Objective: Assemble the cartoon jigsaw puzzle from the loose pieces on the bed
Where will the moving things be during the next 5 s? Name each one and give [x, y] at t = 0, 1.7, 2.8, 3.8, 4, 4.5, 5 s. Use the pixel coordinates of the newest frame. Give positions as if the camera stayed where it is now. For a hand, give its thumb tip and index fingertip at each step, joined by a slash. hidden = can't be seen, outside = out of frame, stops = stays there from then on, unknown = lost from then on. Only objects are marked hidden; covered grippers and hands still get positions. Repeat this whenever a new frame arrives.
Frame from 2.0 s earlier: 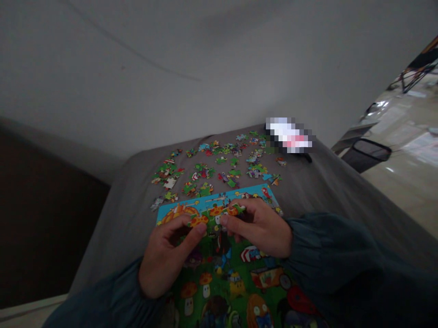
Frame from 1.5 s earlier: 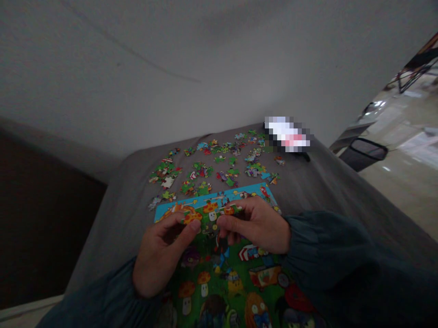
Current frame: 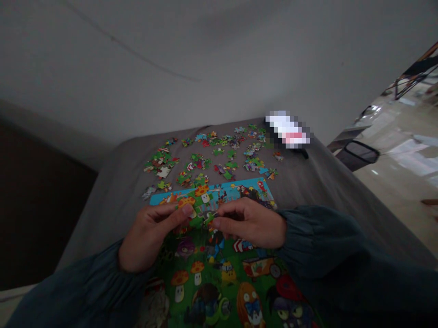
orange mushroom puzzle section: [197, 206] [217, 246] [185, 284] [183, 285] [186, 283] [184, 289] [185, 285]
right hand: [203, 229]/[225, 236] [230, 256]/[229, 238] [185, 294]/[192, 284] [180, 299]/[191, 282] [181, 298]/[194, 277] outside/[202, 292] [216, 326]/[201, 290]

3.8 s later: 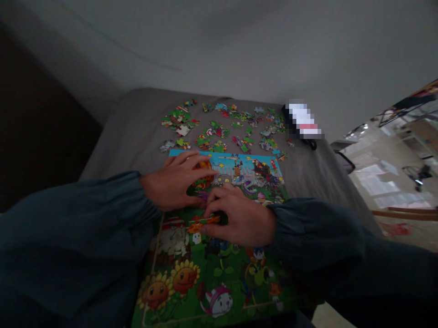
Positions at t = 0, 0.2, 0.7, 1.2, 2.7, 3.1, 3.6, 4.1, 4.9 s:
left hand: [202, 201]/[217, 174] [203, 202]/[216, 174] [206, 206]/[218, 176] [207, 215]/[221, 179] [205, 222]/[226, 184] [206, 223]/[226, 184] [206, 224]/[226, 184] [199, 182]/[203, 159] [192, 172]/[195, 156]
right hand: [198, 234]/[206, 225] [200, 234]/[208, 222] [235, 256]/[218, 231] [228, 256]/[215, 231] [210, 276]/[202, 252] [212, 277]/[199, 266] [209, 286]/[202, 268] [204, 298]/[198, 264] [220, 245]/[205, 222]

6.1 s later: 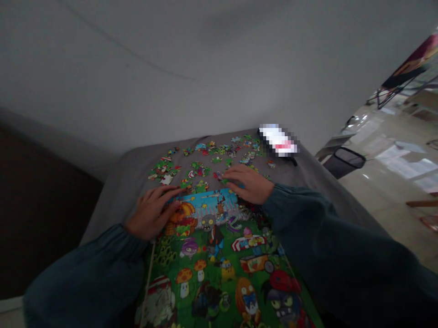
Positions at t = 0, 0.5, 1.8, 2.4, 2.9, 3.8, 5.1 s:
white and red puzzle piece: [166, 179] [166, 179] [166, 179] [166, 179] [166, 179] [166, 179] [209, 211]
green puzzle piece: hidden hidden hidden [157, 162] [149, 155] [211, 210] [218, 197]
left hand: [177, 200]/[182, 190] [186, 187]/[187, 181] [157, 191]/[156, 185] [159, 169]/[157, 161] [150, 159]/[148, 156] [208, 211]/[206, 213] [217, 219]/[219, 207]
right hand: [227, 184]/[219, 180] [234, 185]/[225, 179] [230, 186]/[225, 174] [230, 187]/[224, 178] [232, 187]/[225, 178] [212, 214]/[205, 211] [217, 201]/[214, 193]

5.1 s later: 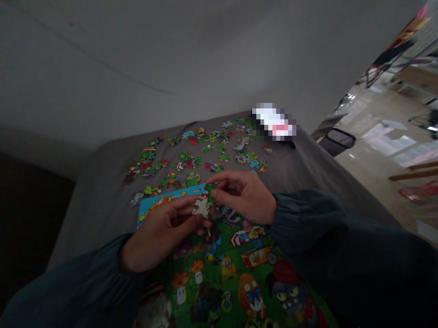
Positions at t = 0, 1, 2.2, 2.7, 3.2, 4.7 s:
white and red puzzle piece: [202, 208] [200, 213] [203, 212] [188, 225] [149, 324] [157, 310]
green puzzle piece: [210, 190] [210, 194] [207, 198] [209, 195] [210, 207] [208, 213]
left hand: [211, 217]/[213, 202] [205, 222]/[207, 204] [206, 217]/[205, 209] [190, 226]/[190, 220] [140, 322]/[148, 310] [150, 302]/[148, 297]
right hand: [210, 196]/[205, 186] [211, 199]/[204, 190] [211, 202]/[199, 194] [212, 200]/[201, 194] [215, 210]/[202, 206] [212, 215]/[201, 215]

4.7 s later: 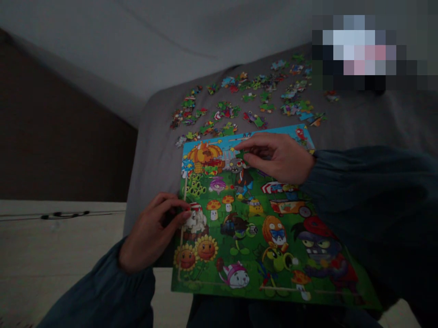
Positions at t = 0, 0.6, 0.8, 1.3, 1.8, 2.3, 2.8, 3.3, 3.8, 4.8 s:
green puzzle piece: [240, 155] [240, 156] [240, 156] [238, 170] [196, 206] [197, 204] [198, 201] [199, 202] [201, 199] hidden
left hand: [189, 210]/[188, 209] [189, 212]/[188, 211] [189, 213]/[187, 207] [189, 214]/[187, 206] [188, 216]/[187, 208] [186, 216]/[187, 209] [186, 216]/[188, 209] [185, 216]/[186, 210] [185, 216]/[187, 210] [283, 213]/[298, 211]
right hand: [244, 157]/[233, 156] [244, 159]/[232, 156] [244, 159]/[233, 156] [238, 178]/[226, 171] [197, 214]/[192, 208] [198, 211]/[194, 206] [203, 205]/[195, 203] [202, 202]/[197, 205] [206, 199]/[201, 203] [293, 77]/[289, 81]

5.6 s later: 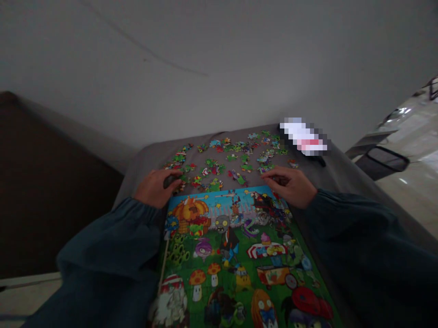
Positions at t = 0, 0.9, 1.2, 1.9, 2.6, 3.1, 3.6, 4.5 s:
gray puzzle piece: [168, 197] [168, 197] [167, 196] [248, 213] [243, 213] [256, 207] [256, 207] hidden
gray and purple puzzle piece: [264, 169] [264, 169] [264, 169] [264, 169] [264, 169] [264, 169] [266, 169] [241, 217]
left hand: [180, 179]/[179, 173] [169, 190]/[164, 190] [171, 201]/[161, 196] [228, 224]/[230, 226] [220, 228]/[232, 223] unknown
right hand: [264, 180]/[261, 181] [263, 185]/[259, 186] [263, 186]/[258, 187] [251, 213]/[246, 205] [254, 215]/[248, 215] [265, 187]/[264, 189] [265, 174]/[265, 165] [248, 217]/[235, 209]

